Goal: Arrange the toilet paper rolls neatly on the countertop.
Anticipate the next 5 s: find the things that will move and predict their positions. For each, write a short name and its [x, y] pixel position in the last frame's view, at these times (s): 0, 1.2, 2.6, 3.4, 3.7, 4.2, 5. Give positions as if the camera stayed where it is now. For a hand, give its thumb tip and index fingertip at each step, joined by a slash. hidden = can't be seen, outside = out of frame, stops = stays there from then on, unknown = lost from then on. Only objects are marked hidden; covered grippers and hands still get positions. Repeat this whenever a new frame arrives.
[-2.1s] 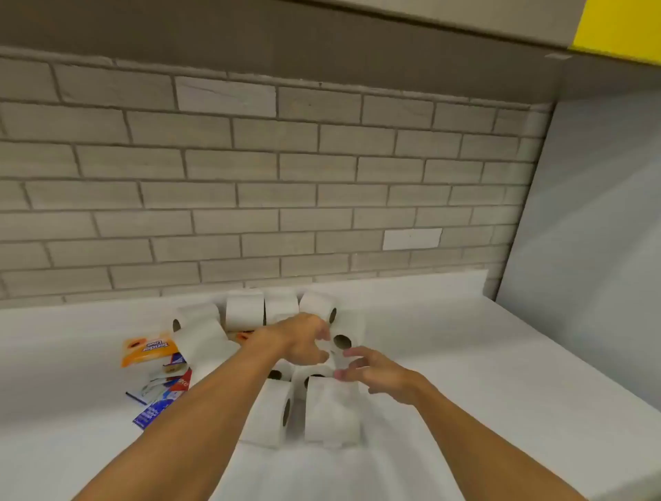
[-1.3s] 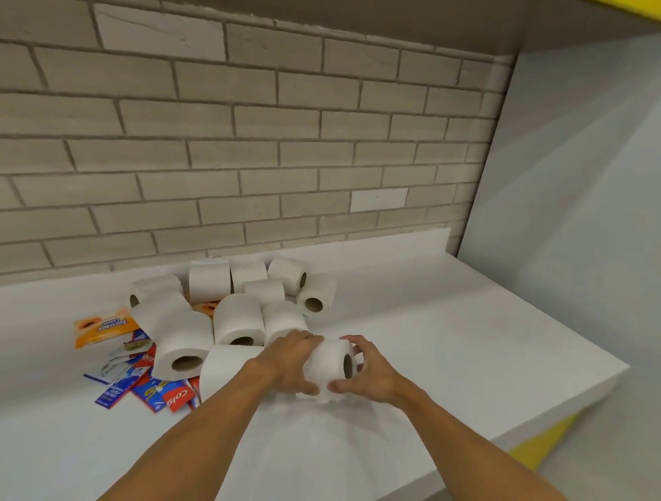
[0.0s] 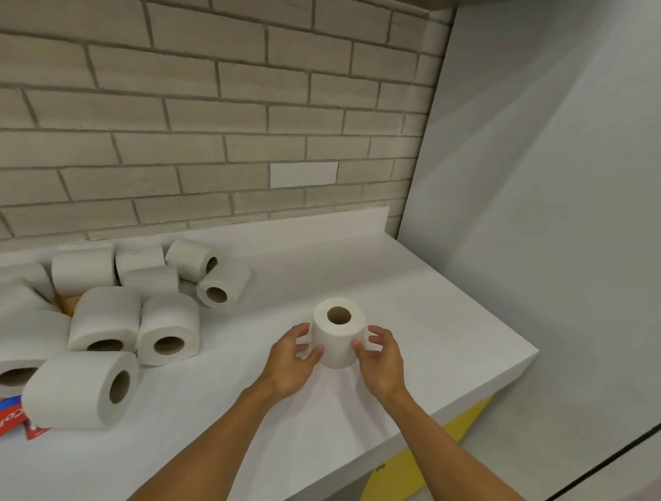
white toilet paper roll: [339, 331] [348, 288] [388, 238] [387, 226] stops
left hand: [324, 346]/[311, 321] [339, 293]/[331, 275] [386, 243]/[374, 233] [394, 231]/[377, 221] [392, 232]/[375, 220] [392, 230]/[376, 220] [350, 247]/[348, 234]
right hand: [353, 340]/[369, 327] [348, 292]/[367, 280] [391, 241]/[396, 230] [390, 231]/[391, 221] [388, 230]/[390, 220] [387, 227]/[390, 222] [366, 242]/[363, 239]

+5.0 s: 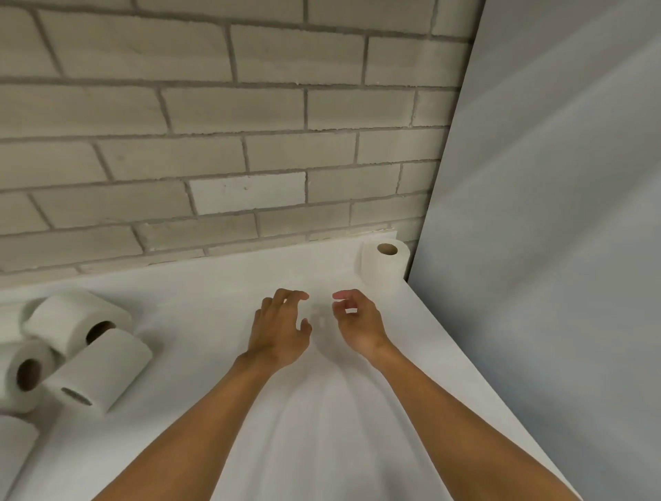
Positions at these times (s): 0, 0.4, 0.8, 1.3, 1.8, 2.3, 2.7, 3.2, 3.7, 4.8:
white toilet paper roll: [100, 370] [100, 370] [100, 370] [112, 361] [141, 372] [196, 378] [255, 393] [317, 382] [370, 351] [400, 289]
left hand: [307, 315]/[307, 290] [181, 350]/[178, 315] [94, 387]/[73, 336] [105, 395]/[64, 355] [121, 409]/[100, 364] [179, 419]/[164, 369] [243, 442]/[240, 388] [303, 431]/[302, 384] [332, 399]/[323, 355] [363, 342]/[353, 318]
right hand: [337, 303]/[333, 297] [227, 347]/[218, 345] [137, 384]/[134, 375] [108, 377]/[121, 386] [124, 353]/[128, 378] [148, 401]/[198, 346] [216, 427]/[257, 371] [274, 406]/[324, 358] [344, 363]/[387, 332] [390, 300]/[414, 280]

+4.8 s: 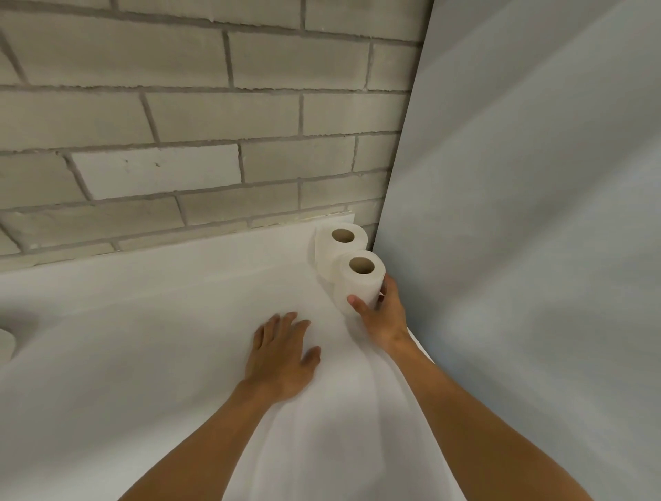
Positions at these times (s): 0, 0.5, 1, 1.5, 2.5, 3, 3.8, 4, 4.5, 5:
white toilet paper roll: [4, 346] [4, 346] [4, 346] [4, 346] outside [3, 338] [191, 388] [242, 385] [335, 372] [370, 344]
left hand: [316, 344]/[306, 315] [314, 346]/[305, 316] [306, 344]/[301, 319] [160, 362]/[172, 345] outside outside [157, 454]/[131, 405] [217, 447]/[192, 405] [314, 415]/[305, 383] [364, 389]/[349, 339]
right hand: [346, 295]/[374, 270] [350, 296]/[373, 274] [357, 306]/[381, 294] [228, 351]/[218, 349] outside outside [119, 451]/[191, 369] [184, 446]/[247, 371] [285, 409]/[340, 352] [353, 369]/[393, 332]

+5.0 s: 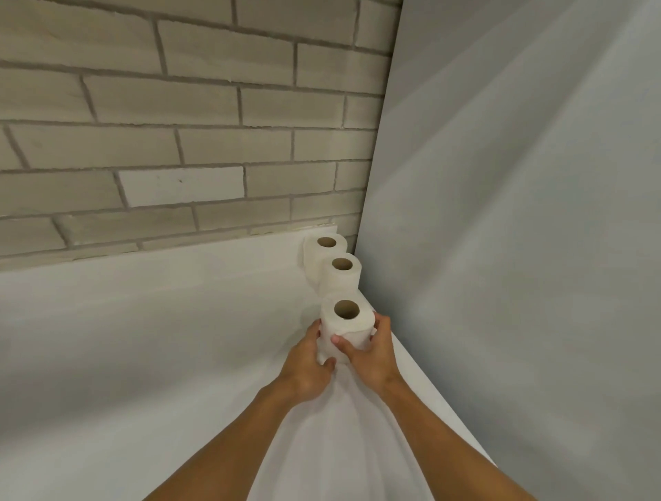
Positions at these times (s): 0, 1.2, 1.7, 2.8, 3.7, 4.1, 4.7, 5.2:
white toilet paper roll: [347, 324] [355, 304] stops
white toilet paper roll: outside outside outside outside [33, 415] [100, 410] [151, 392] [185, 372]
left hand: [339, 353]/[329, 317] [339, 338]/[330, 310] [220, 354]/[217, 326] outside outside [22, 468]/outside [90, 451]/[69, 396] [161, 403]/[146, 353]
right hand: [331, 336]/[364, 312] [356, 317]/[377, 307] [254, 345]/[246, 342] outside outside/[25, 412] [28, 460]/[93, 391] [100, 441]/[152, 374] [256, 347]/[251, 327]

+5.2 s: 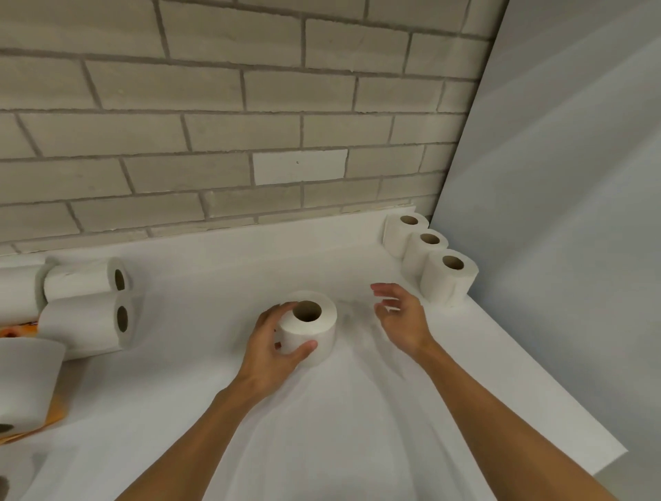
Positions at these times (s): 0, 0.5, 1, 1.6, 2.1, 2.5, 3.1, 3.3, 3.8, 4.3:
white toilet paper roll: [308, 326] [363, 297] [382, 265] [379, 241] stops
left hand: [315, 343]/[299, 304] [373, 305]/[365, 277] [390, 268]/[369, 241] [387, 241]/[364, 219] [388, 236]/[364, 216] [389, 238]/[363, 216] [338, 248]/[334, 221] [299, 262]/[296, 232] [154, 318]/[139, 285] outside
right hand: [376, 306]/[372, 289] [421, 265]/[419, 250] [420, 241]/[421, 230] [410, 235]/[408, 225] [410, 236]/[409, 224] [409, 237]/[408, 224] [368, 232]/[360, 222] [338, 242]/[328, 234] [212, 320]/[199, 318] [65, 383]/[60, 383]

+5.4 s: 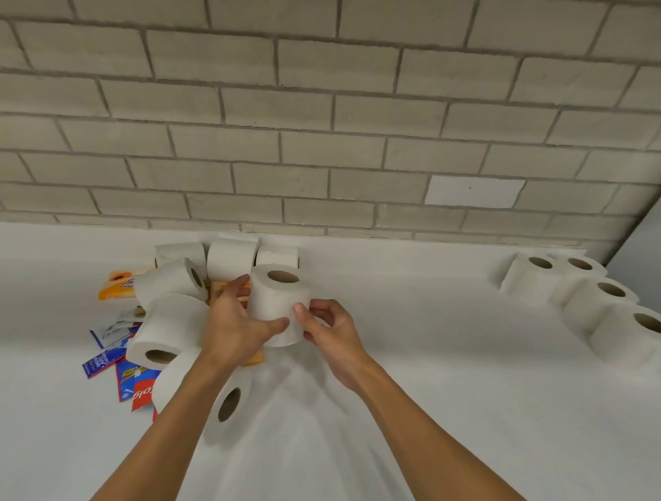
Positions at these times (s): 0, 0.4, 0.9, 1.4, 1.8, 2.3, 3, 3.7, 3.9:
white toilet paper roll: [279, 304] [342, 323] [415, 357] [481, 358] [529, 345] [552, 319] [574, 301] stops
left hand: [291, 319]/[255, 278] [347, 352]/[317, 298] [419, 394]/[390, 334] [475, 377]/[455, 330] [522, 358]/[500, 319] [549, 327]/[520, 296] [577, 314]/[541, 284] stops
right hand: [292, 303]/[302, 304] [350, 337]/[367, 308] [418, 379]/[437, 349] [487, 371]/[503, 345] [538, 350]/[552, 326] [572, 321]/[573, 304] [622, 301]/[608, 287] [617, 302]/[603, 288] [613, 303]/[600, 290]

